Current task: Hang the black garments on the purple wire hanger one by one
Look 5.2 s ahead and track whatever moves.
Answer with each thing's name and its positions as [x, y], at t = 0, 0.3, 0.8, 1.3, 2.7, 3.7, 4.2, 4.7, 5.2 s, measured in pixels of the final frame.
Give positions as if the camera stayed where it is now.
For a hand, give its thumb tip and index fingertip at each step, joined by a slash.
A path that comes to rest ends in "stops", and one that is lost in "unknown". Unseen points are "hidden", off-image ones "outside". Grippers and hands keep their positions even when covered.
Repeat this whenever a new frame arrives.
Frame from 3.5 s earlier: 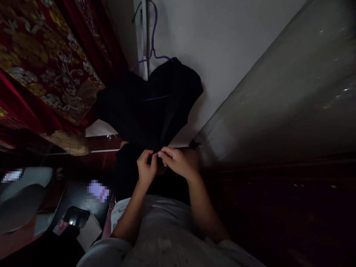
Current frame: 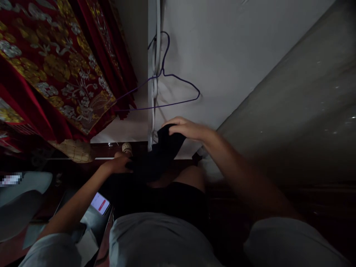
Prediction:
black zip-up top: [153, 157] [146, 145] [157, 135] [159, 136] [160, 126] [139, 159] [152, 123] [166, 128] [158, 124]
purple wire hanger: [161, 83] [161, 83] [176, 80] [189, 76] [165, 76] [118, 135] [143, 56] [150, 66] [161, 82]
left hand: [132, 168]/[131, 165] [125, 150]/[124, 151] [116, 128]/[121, 130] [119, 126]/[115, 127] [126, 83]/[121, 93] [121, 142]/[118, 142] [134, 105]/[123, 82] [155, 148]/[152, 149] [163, 160]/[162, 155]
right hand: [168, 130]/[165, 130] [167, 106]/[166, 108] [190, 107]/[199, 109] [196, 106]/[206, 110] [211, 94]/[190, 109] [172, 128]/[170, 113] [217, 63]/[198, 71] unknown

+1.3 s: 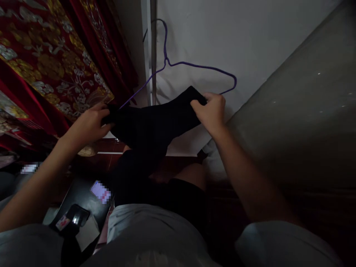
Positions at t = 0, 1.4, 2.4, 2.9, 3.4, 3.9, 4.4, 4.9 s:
black zip-up top: [153, 132] [155, 122] [129, 154] [145, 119] [163, 125] [155, 120] [149, 121] [145, 121]
purple wire hanger: [167, 73] [151, 73] [103, 130] [132, 53] [135, 63] [139, 80] stops
left hand: [113, 123]/[109, 123] [120, 80]/[117, 90] [111, 137]/[109, 137] [124, 101]/[113, 79] [152, 144]/[149, 145] [158, 156]/[158, 152] [153, 157]/[155, 154] [156, 157]/[158, 158]
right hand: [194, 102]/[204, 105] [206, 89]/[185, 104] [163, 124]/[162, 109] [214, 55]/[193, 64] unknown

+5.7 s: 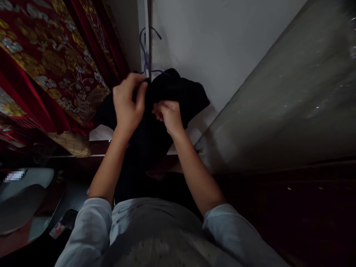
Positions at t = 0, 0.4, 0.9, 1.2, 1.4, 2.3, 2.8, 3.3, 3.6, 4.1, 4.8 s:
black zip-up top: [150, 125] [150, 121] [159, 146] [149, 150] [161, 139] [148, 138] [151, 129] [146, 131] [154, 114] [164, 114] [149, 109]
purple wire hanger: [147, 70] [147, 70] [147, 70] [147, 70] [147, 70] [147, 70] [156, 78] [152, 77] [146, 71] [146, 73] [142, 68]
left hand: [144, 80]/[142, 82] [122, 132]/[126, 135] [156, 128]/[156, 128] [155, 121]/[156, 120] [150, 149]/[153, 149] [133, 142]/[140, 118] [116, 124]/[115, 127] [131, 90]/[133, 82] [125, 74]/[122, 80] [127, 78]/[128, 78] [122, 78]/[117, 79]
right hand: [154, 104]/[154, 112] [149, 131]/[147, 139] [159, 141]/[163, 130] [152, 140]/[153, 140] [159, 114]/[164, 116] [158, 99]/[158, 101] [176, 101]/[183, 104] [176, 104]/[175, 96] [203, 95]/[211, 74] unknown

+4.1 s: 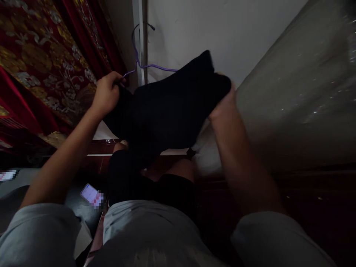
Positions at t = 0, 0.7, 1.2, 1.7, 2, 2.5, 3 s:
black zip-up top: [159, 115] [143, 109] [128, 139] [127, 160] [140, 122] [142, 121] [145, 114]
purple wire hanger: [139, 71] [133, 66] [95, 81] [117, 118] [156, 66] [140, 70] [138, 76]
left hand: [120, 76]/[121, 76] [114, 76]/[109, 77] [108, 92]/[106, 93] [151, 115]/[152, 97] [106, 77]/[110, 74] [145, 132]/[144, 118] [139, 137]/[137, 131]

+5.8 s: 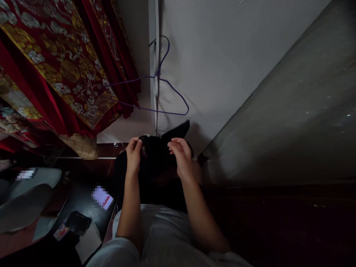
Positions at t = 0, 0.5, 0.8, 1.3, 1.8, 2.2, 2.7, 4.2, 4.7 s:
black zip-up top: [156, 152] [151, 167] [153, 170] [149, 171] [161, 150] [148, 147] [161, 136] [163, 124] [167, 117]
purple wire hanger: [156, 85] [156, 85] [156, 85] [156, 85] [158, 84] [163, 82] [176, 81] [159, 79] [169, 60]
left hand: [141, 139]/[142, 140] [145, 141]/[147, 142] [153, 145]/[157, 145] [152, 144]/[156, 143] [145, 155]/[142, 156] [131, 152]/[130, 154] [135, 118]/[136, 120] [127, 96]/[127, 91] [150, 74]/[148, 66]
right hand: [168, 143]/[171, 142] [157, 150]/[157, 148] [153, 156]/[154, 148] [150, 157]/[149, 149] [184, 111]/[184, 104] [166, 95]/[163, 108] unknown

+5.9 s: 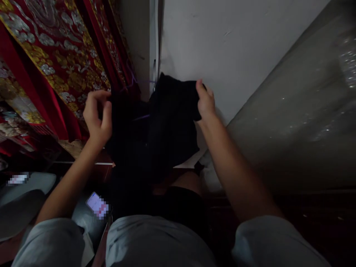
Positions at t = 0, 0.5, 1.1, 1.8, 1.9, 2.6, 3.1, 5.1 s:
black zip-up top: [150, 133] [160, 136] [164, 128] [163, 129] [162, 129] [156, 129] [153, 123] [161, 151]
purple wire hanger: [136, 85] [145, 88] [154, 92] stops
left hand: [114, 104]/[114, 96] [147, 143]/[148, 134] [155, 153]/[150, 146] [155, 160]/[156, 160] [154, 161]/[154, 161] [160, 160]/[158, 161] [170, 152]/[171, 152] [144, 138]/[144, 142]

